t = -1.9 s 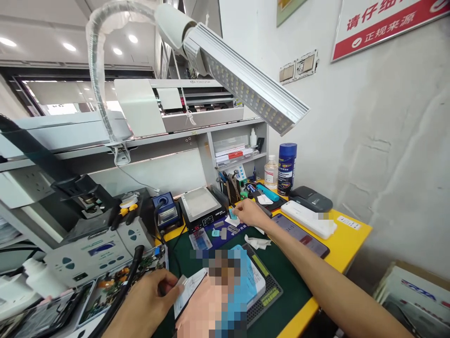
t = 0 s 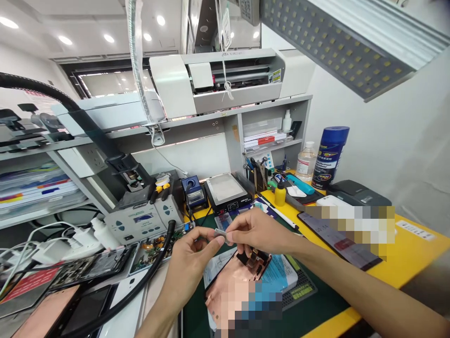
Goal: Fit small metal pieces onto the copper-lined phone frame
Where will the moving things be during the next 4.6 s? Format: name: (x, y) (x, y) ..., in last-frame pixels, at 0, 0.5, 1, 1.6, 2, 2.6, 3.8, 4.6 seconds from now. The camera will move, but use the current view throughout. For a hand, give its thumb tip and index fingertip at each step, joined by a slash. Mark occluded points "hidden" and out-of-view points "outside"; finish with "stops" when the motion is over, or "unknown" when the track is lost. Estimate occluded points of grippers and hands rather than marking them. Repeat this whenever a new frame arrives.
copper-lined phone frame: (236, 283) (236, 283) (236, 283) (236, 283) (236, 283) (235, 289) (248, 288) (246, 299)
small whitish strip: (225, 238) (224, 237) (225, 238) (253, 199) (258, 204) hidden hidden hidden
left hand: (224, 236)/(219, 239) (218, 237)/(216, 252) (222, 238)/(221, 254) (209, 237)/(203, 254) (206, 291)/(203, 273) (203, 315)/(209, 273) (197, 328)/(214, 302) outside/(208, 328)
right hand: (227, 237)/(228, 244) (231, 239)/(226, 245) (233, 238)/(227, 243) (259, 200)/(257, 204) (254, 204)/(258, 206) (269, 230)/(259, 222) (272, 259)/(256, 238) (275, 269)/(259, 243)

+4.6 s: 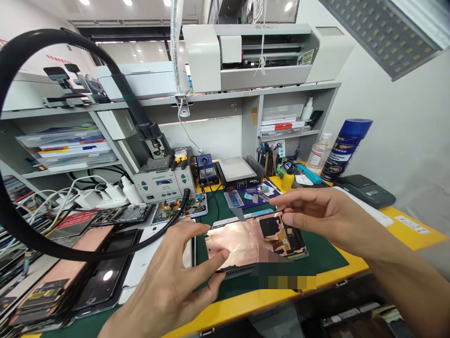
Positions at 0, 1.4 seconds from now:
copper-lined phone frame: (255, 240) (250, 191)
left hand: (208, 268)/(225, 252) (246, 200)/(245, 196)
right hand: (283, 218)/(270, 203) (272, 208)/(268, 193)

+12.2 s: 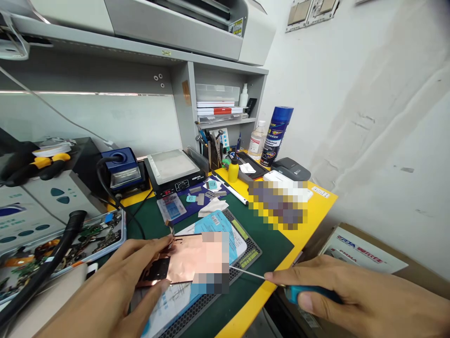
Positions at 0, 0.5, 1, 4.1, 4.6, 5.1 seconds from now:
copper-lined phone frame: hidden hidden (184, 260) hidden hidden (190, 248)
teal-handled tool with thin metal shaft: (294, 290) (294, 292) (293, 287) (290, 276) (289, 270) (289, 271)
right hand: (306, 307)/(273, 272) (306, 308)/(270, 274) (305, 302)/(273, 270) (297, 282)/(265, 257) (297, 281)/(265, 257) (298, 283)/(268, 253)

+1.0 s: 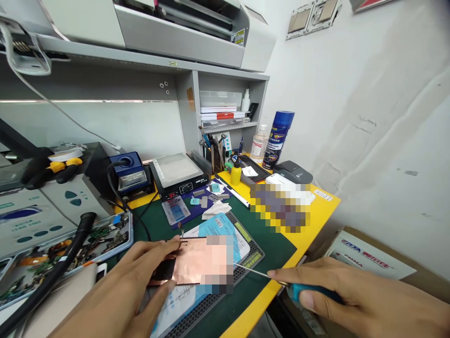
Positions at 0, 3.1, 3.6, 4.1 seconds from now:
copper-lined phone frame: (190, 261) hidden hidden (196, 249)
teal-handled tool with thin metal shaft: (296, 289) (293, 278) (293, 272) (292, 272)
right hand: (309, 303)/(276, 272) (300, 283)/(269, 259) (300, 282)/(269, 259) (301, 284)/(271, 255)

